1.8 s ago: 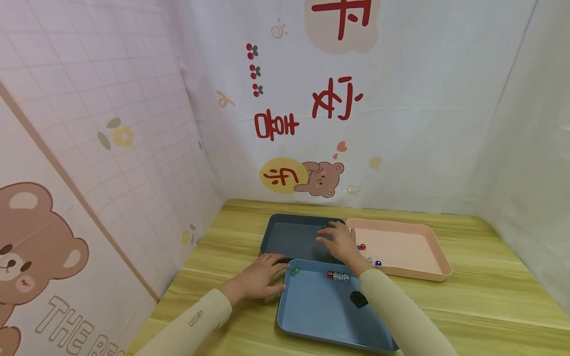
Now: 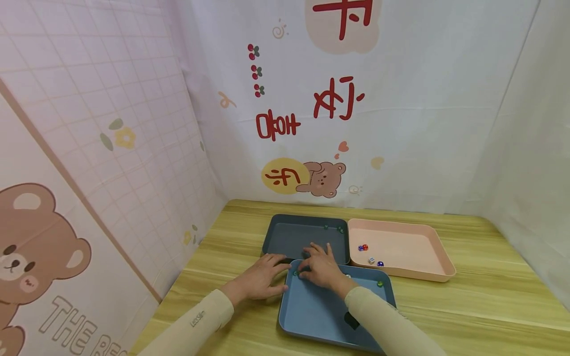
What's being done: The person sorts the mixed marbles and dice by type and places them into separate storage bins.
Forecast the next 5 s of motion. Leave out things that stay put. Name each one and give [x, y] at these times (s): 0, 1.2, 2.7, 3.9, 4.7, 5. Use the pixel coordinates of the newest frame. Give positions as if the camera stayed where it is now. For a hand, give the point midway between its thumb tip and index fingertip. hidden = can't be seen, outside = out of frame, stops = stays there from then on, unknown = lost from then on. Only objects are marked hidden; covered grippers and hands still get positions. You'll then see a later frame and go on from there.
bright green marble: [299, 272] [312, 242] hidden [335, 228] stops
right hand: [300, 276] [312, 244] [326, 236] [304, 261] [298, 273] [297, 276]

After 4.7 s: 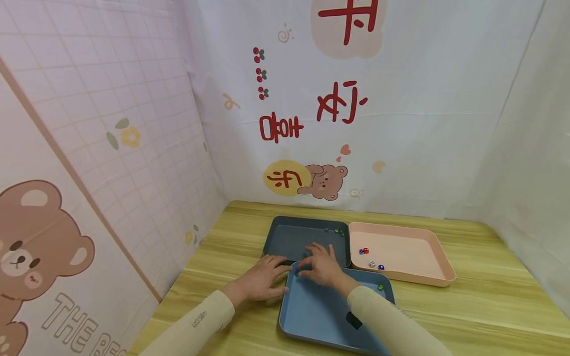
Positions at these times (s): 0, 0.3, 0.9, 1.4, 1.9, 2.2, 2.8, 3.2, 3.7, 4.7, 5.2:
dark green marble: [297, 273] [297, 273] [298, 275] [298, 272] [298, 265] [301, 259] [313, 245] [317, 241] hidden hidden hidden
right hand: [299, 274] [298, 277] [299, 279] [299, 276] [300, 269] [302, 263] [315, 246] [318, 239] [331, 234] [357, 245] [361, 275]

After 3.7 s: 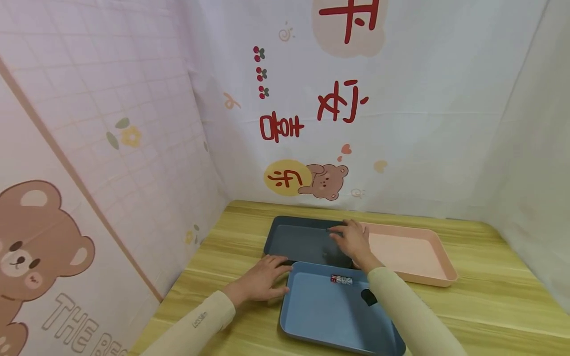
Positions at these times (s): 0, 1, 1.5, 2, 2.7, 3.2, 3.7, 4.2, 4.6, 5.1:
white die: [349, 281] [349, 281] [349, 281] [349, 281] [350, 281] [351, 282] [352, 278] [373, 254] [387, 245] [395, 244]
right hand: [332, 234] [358, 245] [362, 275] [359, 284] [354, 286] [354, 286] [355, 283] [378, 257] [391, 248] [399, 246]

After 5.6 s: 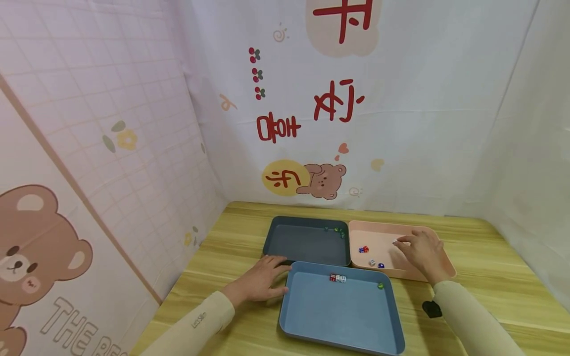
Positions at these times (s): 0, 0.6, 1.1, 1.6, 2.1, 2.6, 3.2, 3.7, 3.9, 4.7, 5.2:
white die: [395, 242] [389, 257] stops
right hand: [399, 243] [402, 243] [390, 249] [381, 255] [369, 266] [356, 277] [348, 281] [348, 286] [347, 285] [350, 284] [354, 277]

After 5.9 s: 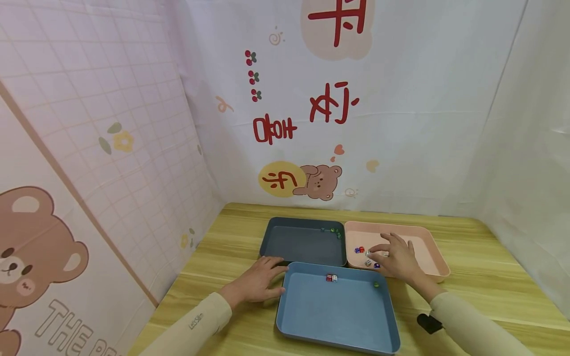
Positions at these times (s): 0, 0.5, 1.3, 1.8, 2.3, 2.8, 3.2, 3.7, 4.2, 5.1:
white die: [368, 253] [392, 246] [405, 253] stops
right hand: [372, 257] [395, 249] [410, 244] [404, 245] [387, 248] [369, 256] [354, 266] [344, 278] [338, 283] [337, 284]

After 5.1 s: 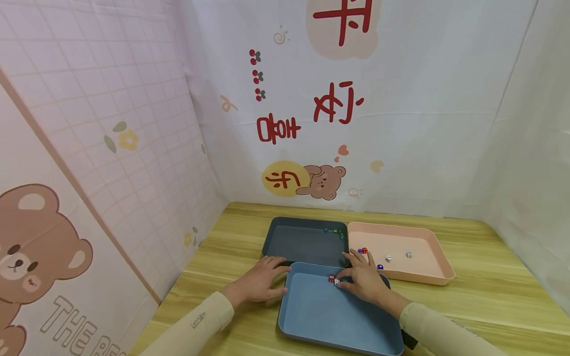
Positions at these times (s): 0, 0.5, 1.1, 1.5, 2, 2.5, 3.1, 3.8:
white die: [337, 282] [346, 267] [380, 241] [395, 243] [400, 257] stops
right hand: [340, 285] [349, 271] [383, 245] [398, 244] [404, 242] [401, 243] [380, 249] [348, 267]

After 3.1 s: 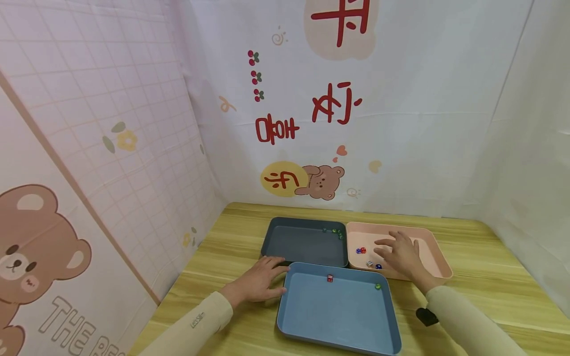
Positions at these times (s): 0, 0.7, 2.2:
right hand: [378, 249] [346, 267] [336, 283]

